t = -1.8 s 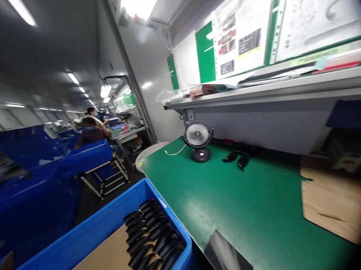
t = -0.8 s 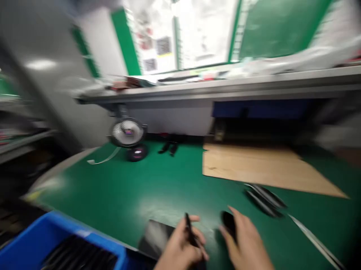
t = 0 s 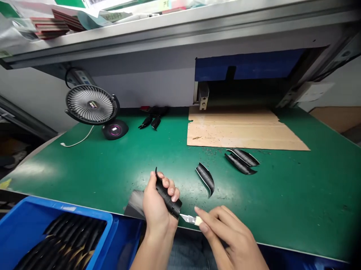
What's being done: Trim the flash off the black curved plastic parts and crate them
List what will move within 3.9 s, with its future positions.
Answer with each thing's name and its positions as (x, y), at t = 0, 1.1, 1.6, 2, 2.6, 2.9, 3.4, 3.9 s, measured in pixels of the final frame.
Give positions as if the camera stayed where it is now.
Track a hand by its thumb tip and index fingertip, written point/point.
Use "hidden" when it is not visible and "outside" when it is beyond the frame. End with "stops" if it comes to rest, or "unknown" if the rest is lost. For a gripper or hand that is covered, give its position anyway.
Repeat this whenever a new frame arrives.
cream utility knife: (195, 221) (199, 205) (225, 208) (245, 199) (180, 227) (181, 223) (183, 216) (197, 217)
black curved plastic part: (168, 198) (175, 199) (179, 184) (185, 168) (183, 176) stops
black curved plastic part: (205, 179) (205, 179) (205, 179) (208, 196) (161, 198) (160, 199) (162, 199) (175, 194)
left hand: (158, 172)/(162, 177) (161, 178)/(170, 186) (175, 164)/(176, 165) (189, 168)/(193, 171) (149, 168)/(155, 177) (143, 169)/(154, 181) (147, 171)/(154, 179) (159, 169)/(166, 175)
right hand: (208, 227)/(196, 212) (182, 210)/(187, 208) (217, 203)/(215, 206) (236, 192)/(221, 187) (190, 228)/(182, 230) (193, 224)/(186, 226) (197, 226)/(192, 212) (196, 215)/(189, 221)

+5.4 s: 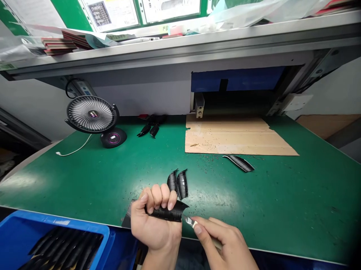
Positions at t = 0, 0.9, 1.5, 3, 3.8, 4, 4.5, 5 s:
cream utility knife: (195, 224) (209, 217) (255, 166) (198, 213) (266, 200) (270, 192) (263, 198) (263, 198)
black curved plastic part: (173, 182) (173, 182) (173, 182) (173, 182) (169, 185) (173, 178) (174, 176) (155, 235)
black curved plastic part: (168, 211) (182, 211) (221, 193) stops
black curved plastic part: (240, 163) (240, 163) (238, 162) (173, 209) (226, 183) stops
left hand: (146, 193)/(148, 213) (167, 185)/(170, 203) (216, 197)/(202, 184) (150, 185)/(150, 206) (169, 196)/(165, 182) (169, 189)/(168, 177) (177, 202)/(187, 200) (133, 232)/(136, 228)
right hand: (197, 226)/(186, 224) (200, 209)/(197, 207) (253, 165)/(251, 166) (211, 224)/(203, 211) (258, 199)/(261, 187) (265, 199)/(271, 191) (220, 196)/(218, 178) (166, 250)/(161, 223)

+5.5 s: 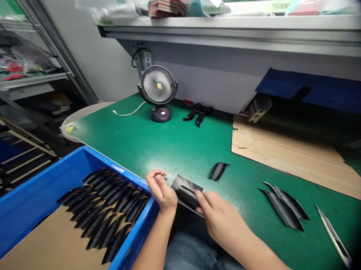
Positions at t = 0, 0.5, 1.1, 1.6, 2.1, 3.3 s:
black curved plastic part: (189, 197) (196, 202) (193, 202) (201, 198) (189, 184) (192, 196)
left hand: (156, 176)/(159, 172) (154, 185)/(160, 178) (157, 184)/(161, 178) (159, 183)/(163, 177) stops
right hand: (201, 207)/(195, 193) (198, 207)/(193, 191) (206, 213)/(191, 195) (206, 205)/(203, 191) (204, 201)/(200, 188) (196, 204)/(193, 187)

